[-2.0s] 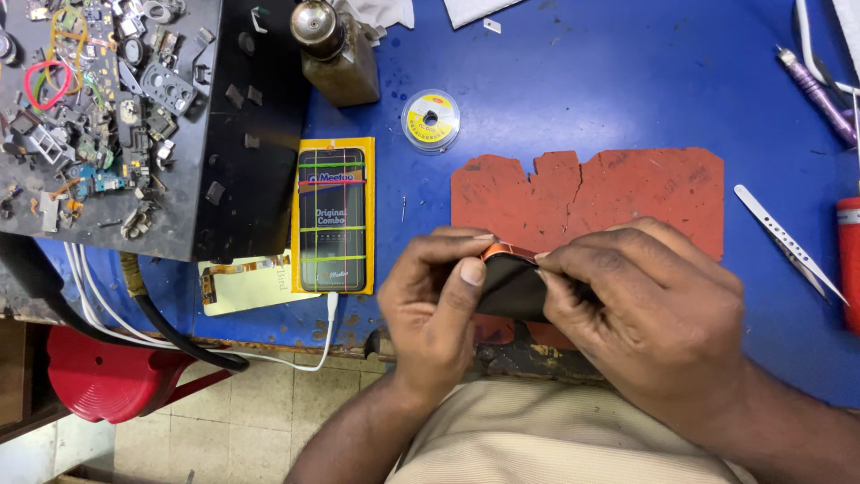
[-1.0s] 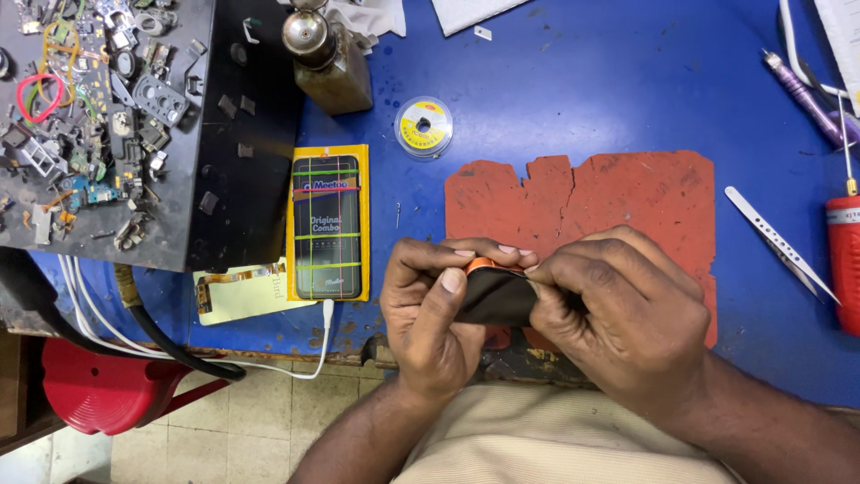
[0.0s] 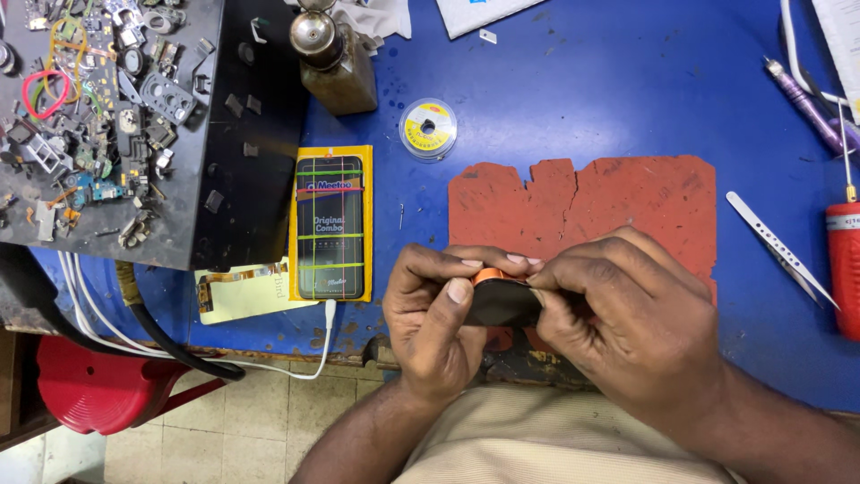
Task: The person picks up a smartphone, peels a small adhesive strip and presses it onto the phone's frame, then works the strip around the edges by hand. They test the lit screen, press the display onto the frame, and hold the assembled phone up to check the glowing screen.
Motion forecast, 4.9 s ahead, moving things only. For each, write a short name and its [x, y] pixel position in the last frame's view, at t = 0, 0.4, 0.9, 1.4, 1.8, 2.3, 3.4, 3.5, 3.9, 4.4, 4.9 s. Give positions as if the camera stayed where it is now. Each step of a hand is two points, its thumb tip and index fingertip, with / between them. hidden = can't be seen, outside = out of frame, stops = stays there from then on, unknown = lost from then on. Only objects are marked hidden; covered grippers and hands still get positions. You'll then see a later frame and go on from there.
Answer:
orange-framed smartphone: [503, 298] [509, 292] [497, 287] [493, 286] [495, 288] [504, 297] [508, 301] [509, 301] [511, 301] [517, 305] [523, 306]
left hand: [459, 283]/[467, 274] [461, 272]/[468, 260] [460, 264]/[467, 256] [460, 265]/[470, 254] [467, 270]/[476, 265] [467, 280]/[477, 271] [473, 285]/[480, 277] [473, 285]/[480, 277] [476, 285]/[484, 273] [481, 288]/[490, 279] [490, 293]/[500, 284]
right hand: [537, 290]/[552, 278] [555, 278]/[573, 269] [528, 266]/[535, 253] [528, 272]/[527, 254] [530, 274]/[523, 252] [533, 281]/[540, 270] [528, 293]/[548, 280] [528, 294]/[548, 281] [533, 290]/[546, 276] [541, 292]/[558, 282] [564, 305]/[563, 287]

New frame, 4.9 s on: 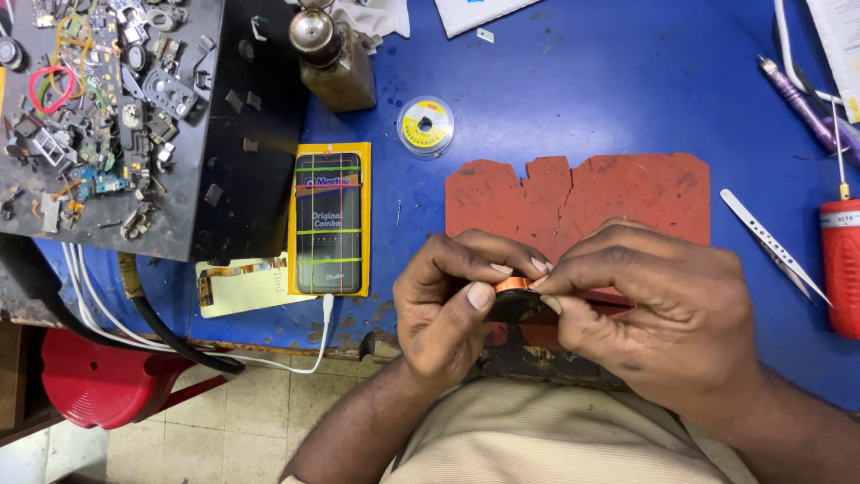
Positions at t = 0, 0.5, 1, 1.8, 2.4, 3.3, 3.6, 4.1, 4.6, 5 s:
orange-framed smartphone: [515, 300] [522, 298] [546, 303] [562, 283] [545, 285] [541, 290] [540, 290] [545, 298] [546, 279] [529, 264]
left hand: [482, 287]/[492, 278] [490, 284]/[497, 272] [511, 281]/[521, 275] [561, 287]/[538, 246] [568, 304]/[523, 269] [564, 305]/[521, 276] [559, 304]/[522, 279] [578, 318]/[531, 287] [557, 281]/[528, 214] [544, 274]/[524, 210]
right hand: [555, 299]/[554, 281] [550, 290]/[562, 280] [593, 306]/[586, 284] [593, 284]/[602, 269] [581, 296]/[589, 281] [580, 303]/[580, 287] [573, 300]/[582, 289] [580, 314]/[574, 295] [603, 281]/[619, 263] [556, 256]/[581, 242]

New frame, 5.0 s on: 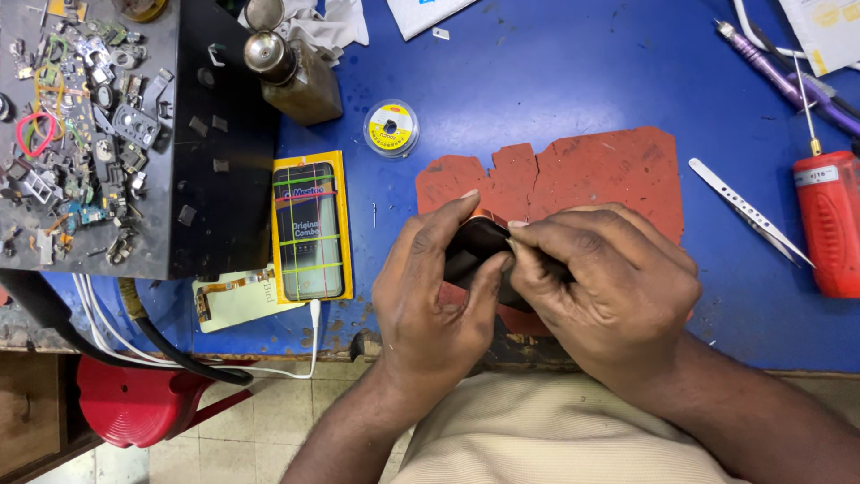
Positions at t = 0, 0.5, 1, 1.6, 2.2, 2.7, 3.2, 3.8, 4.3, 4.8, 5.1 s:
orange-framed smartphone: [484, 247] [474, 261] [484, 273] [498, 286] [494, 288] [496, 288] [499, 287] [503, 286] [497, 288] [489, 292] [486, 292]
thin pry blade: hidden hidden hidden [520, 294] [507, 296] [510, 294] [511, 295] [515, 294] [508, 298] [498, 301] [496, 301]
left hand: [504, 257]/[471, 196] [500, 265]/[468, 208] [508, 277]/[478, 228] [531, 298]/[474, 281] [535, 310]/[475, 289] [535, 311]/[489, 292] [529, 306]/[489, 288] [536, 307]/[493, 289] [529, 326]/[484, 292] [526, 324]/[479, 292] [522, 327]/[467, 291]
right hand: [509, 237]/[528, 220] [501, 251]/[507, 224] [520, 270]/[530, 247] [535, 301]/[527, 271] [539, 311]/[528, 284] [544, 310]/[527, 282] [544, 308]/[527, 281] [545, 304]/[531, 280] [540, 313]/[526, 290] [531, 319]/[520, 295] [529, 318]/[518, 295]

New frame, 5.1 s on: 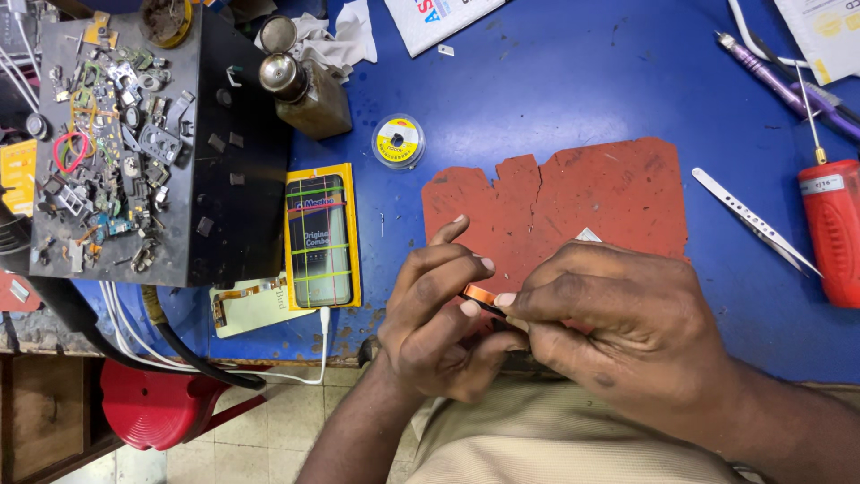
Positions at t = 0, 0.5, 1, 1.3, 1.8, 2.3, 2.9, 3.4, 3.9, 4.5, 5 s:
orange-framed smartphone: [489, 302] [491, 300] [497, 290] [495, 290] [489, 291] [490, 292] [498, 290] [496, 282] [492, 283] [489, 290] [481, 293]
left hand: [525, 338]/[470, 302] [531, 333]/[483, 297] [527, 317]/[487, 300] [527, 318]/[484, 285] [521, 322]/[474, 290] [520, 320]/[465, 287] [528, 317]/[479, 281] [516, 302]/[468, 262] [495, 306]/[462, 242] [483, 323]/[482, 276] [477, 323]/[468, 293]
right hand: [532, 329]/[520, 306] [532, 326]/[510, 300] [536, 316]/[522, 292] [526, 311]/[524, 291] [519, 312]/[520, 292] [527, 311]/[518, 294] [535, 312]/[527, 291] [529, 291]/[538, 271] [535, 285]/[544, 284] [519, 299]/[526, 283] [506, 306]/[506, 288]

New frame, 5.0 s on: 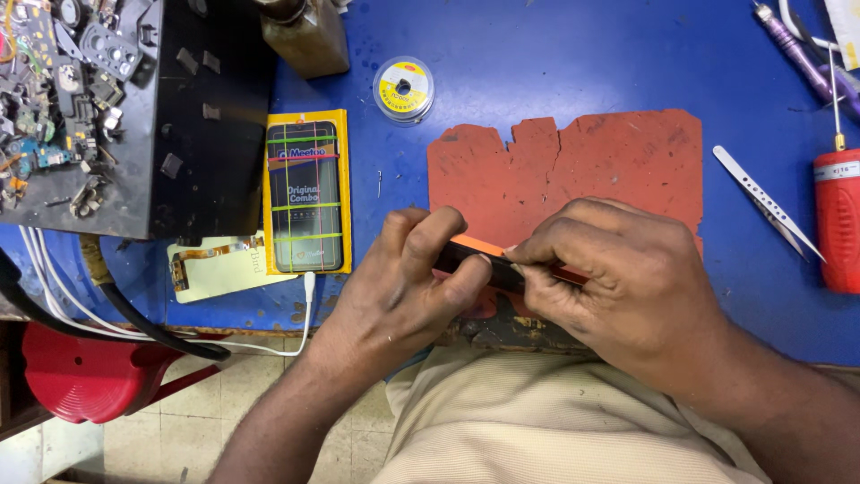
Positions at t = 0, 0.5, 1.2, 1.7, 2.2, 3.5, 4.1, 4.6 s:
thin pry blade: hidden [511, 267] [503, 271] [504, 269] hidden [618, 300] [612, 310] [609, 311]
left hand: [482, 295]/[483, 261] [460, 290]/[476, 263] [458, 293]/[467, 270] [450, 284]/[476, 258] [469, 289]/[469, 239] [542, 306]/[520, 272] [552, 309]/[533, 280] [555, 312]/[541, 282]
right hand: [524, 277]/[526, 257] [531, 276]/[522, 260] [523, 281]/[511, 265] [523, 281]/[515, 262] [638, 250]/[636, 239] [632, 297]/[638, 285] [620, 307]/[631, 296] [618, 307]/[628, 297]

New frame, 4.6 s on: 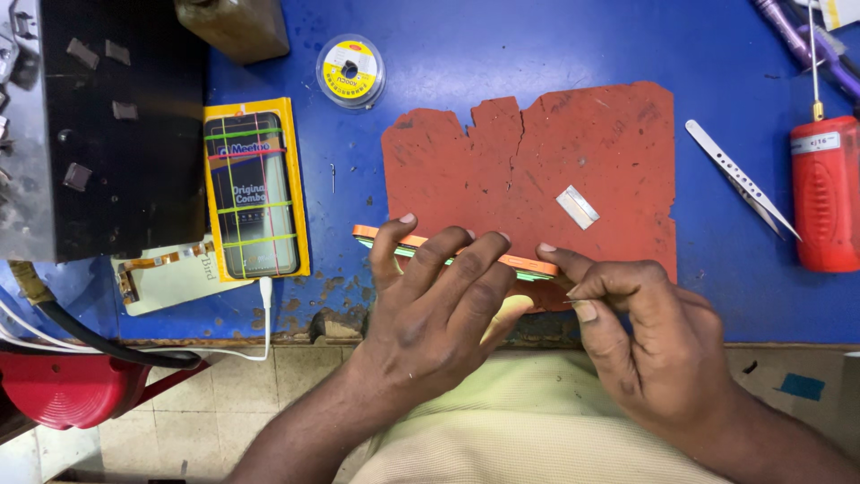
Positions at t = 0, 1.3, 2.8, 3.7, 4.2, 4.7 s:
orange-framed smartphone: [457, 255] [462, 226] [453, 234] [454, 236] [453, 227] [454, 236]
thin pry blade: [574, 300] [617, 213] hidden hidden hidden hidden
left hand: [520, 302]/[502, 273] [489, 254]/[511, 188] [500, 272]/[498, 193] [495, 247]/[495, 191] [496, 246]/[503, 196] [496, 255]/[501, 204]
right hand: [582, 295]/[593, 285] [629, 218]/[627, 215] [631, 174]/[636, 163] unknown

